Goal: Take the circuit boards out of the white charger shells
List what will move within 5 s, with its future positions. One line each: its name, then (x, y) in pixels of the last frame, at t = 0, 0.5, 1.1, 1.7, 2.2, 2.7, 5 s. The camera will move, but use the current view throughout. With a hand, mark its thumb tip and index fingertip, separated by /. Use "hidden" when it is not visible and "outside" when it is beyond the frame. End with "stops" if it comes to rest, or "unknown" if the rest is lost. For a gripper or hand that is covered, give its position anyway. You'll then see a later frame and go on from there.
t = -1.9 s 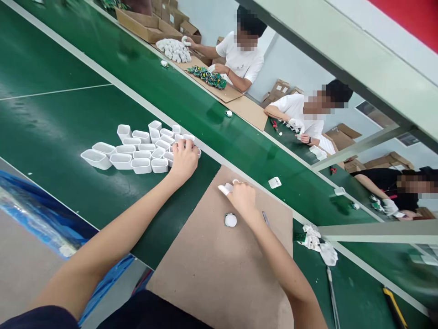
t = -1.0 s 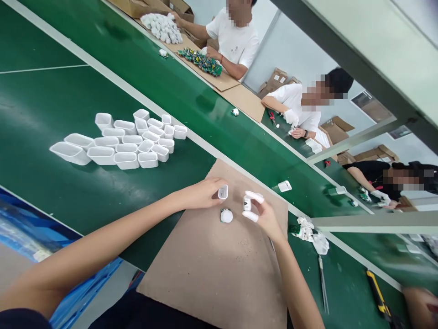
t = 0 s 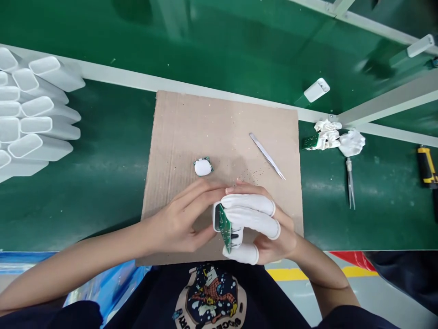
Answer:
white charger shell: (218, 217) (217, 215) (218, 212) (222, 209) (220, 215) (218, 214) (210, 224)
green circuit board with white cap: (229, 228) (227, 227) (225, 220) (222, 209) (220, 208) (218, 213) (217, 227)
left hand: (217, 215)/(238, 194) (217, 216)/(238, 193) (218, 216)/(240, 190) (223, 226)/(239, 195) (223, 229)/(241, 215) (217, 237)/(243, 203) (214, 256)/(238, 209)
right hand: (227, 245)/(228, 214) (225, 242)/(224, 216) (219, 235)/(225, 205) (216, 247)/(220, 197) (219, 221)/(220, 199) (219, 226)/(220, 209) (228, 220)/(232, 219)

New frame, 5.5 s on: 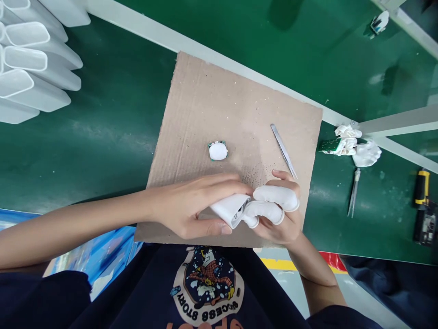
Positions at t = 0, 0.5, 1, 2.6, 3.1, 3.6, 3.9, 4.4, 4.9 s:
white charger shell: (231, 209) (231, 209) (231, 210) (232, 203) (230, 201) (231, 207) (234, 200) (233, 201) (234, 192)
green circuit board with white cap: (239, 214) (238, 216) hidden (239, 205) (238, 208) (238, 210) (240, 201) (239, 203) (238, 194)
left hand: (236, 239)/(257, 202) (236, 240)/(260, 201) (238, 241)/(261, 203) (234, 233)/(264, 190) (234, 233)/(263, 189) (232, 239)/(262, 195) (239, 232)/(256, 189) (240, 220)/(254, 187) (242, 210)/(250, 182)

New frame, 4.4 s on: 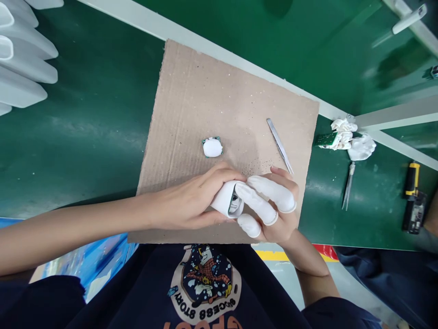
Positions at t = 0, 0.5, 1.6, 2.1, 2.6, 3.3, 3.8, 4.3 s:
white charger shell: (228, 199) (229, 190) (225, 209) hidden hidden hidden hidden hidden
green circuit board with white cap: (234, 202) (234, 192) (238, 204) hidden hidden hidden hidden hidden
white charger shell: hidden hidden hidden hidden outside (174, 95) (196, 118) (228, 188)
green circuit board with white cap: hidden hidden outside outside outside (235, 82) (298, 199) hidden
left hand: (235, 219)/(250, 184) (238, 209)/(245, 180) (229, 215)/(245, 174) (140, 77)/(131, 53) outside (165, 109)/(178, 112) (211, 137)/(211, 112) (254, 220)/(248, 180)
right hand: (245, 215)/(236, 193) (239, 205)/(235, 181) (226, 223)/(248, 199) (280, 93)/(307, 64) outside (240, 103)/(245, 84) (258, 180)/(268, 148) (307, 214)/(310, 170)

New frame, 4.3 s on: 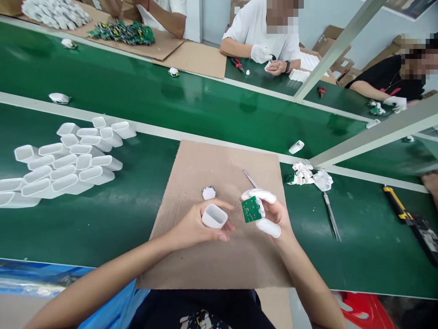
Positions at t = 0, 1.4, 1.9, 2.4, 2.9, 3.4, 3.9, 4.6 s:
white charger shell: (214, 217) (225, 223) (225, 222) (226, 220) (230, 217) stops
green circuit board with white cap: (253, 209) (238, 219) (236, 218) (239, 220) (236, 219) (237, 217) (238, 219) (236, 213)
left hand: (230, 236)/(229, 211) (227, 228)/(237, 206) (226, 227)/(237, 206) (226, 226)/(235, 205) (228, 220)/(236, 208) (228, 222)/(239, 210) (226, 219)/(237, 208) (228, 221)/(237, 204)
right hand: (255, 222)/(252, 195) (232, 242)/(234, 215) (230, 240)/(234, 214) (229, 234)/(234, 209) (223, 238)/(232, 194) (223, 226)/(226, 203) (232, 214)/(231, 202) (234, 212)/(229, 203)

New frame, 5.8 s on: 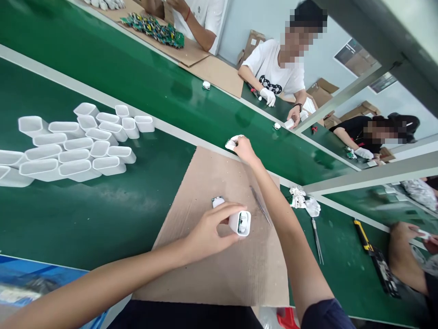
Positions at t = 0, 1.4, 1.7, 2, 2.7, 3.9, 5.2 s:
white charger shell: (240, 222) (238, 235) (239, 235) (239, 236) (238, 237) (239, 235) (240, 240)
green circuit board with white cap: (244, 223) (240, 236) (240, 236) (240, 237) (239, 239) (239, 236) (241, 240)
green circuit board with white cap: (231, 144) (236, 207) stops
left hand: (241, 234)/(250, 212) (237, 244)/(243, 222) (237, 244)/(243, 221) (239, 244)/(243, 222) (238, 246)/(243, 222) (239, 246)/(244, 221) (250, 262)/(243, 234)
right hand: (225, 141)/(227, 140) (238, 241)/(242, 227) (239, 240)/(241, 228) (238, 240)/(241, 227) (238, 241)/(239, 230) (237, 245)/(243, 232) (263, 210)/(263, 212)

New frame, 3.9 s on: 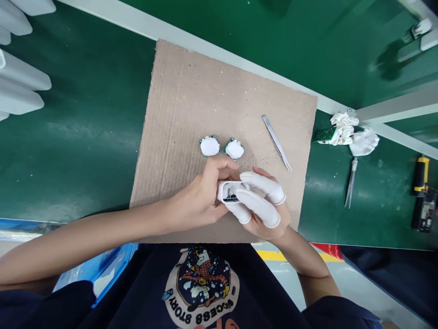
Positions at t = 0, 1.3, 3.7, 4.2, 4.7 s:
white charger shell: (232, 192) (232, 199) (235, 209) (233, 209) (231, 185)
green circuit board with white cap: (232, 193) (233, 199) (238, 209) (237, 209) (232, 185)
metal tweezers: (276, 143) (272, 140) hidden hidden (338, 178)
left hand: (236, 201)/(240, 174) (245, 229)/(238, 191) (247, 238)/(244, 195) (244, 230)/(242, 195) (233, 195)/(238, 174)
right hand: (231, 202)/(235, 191) (279, 151)/(279, 153) unknown

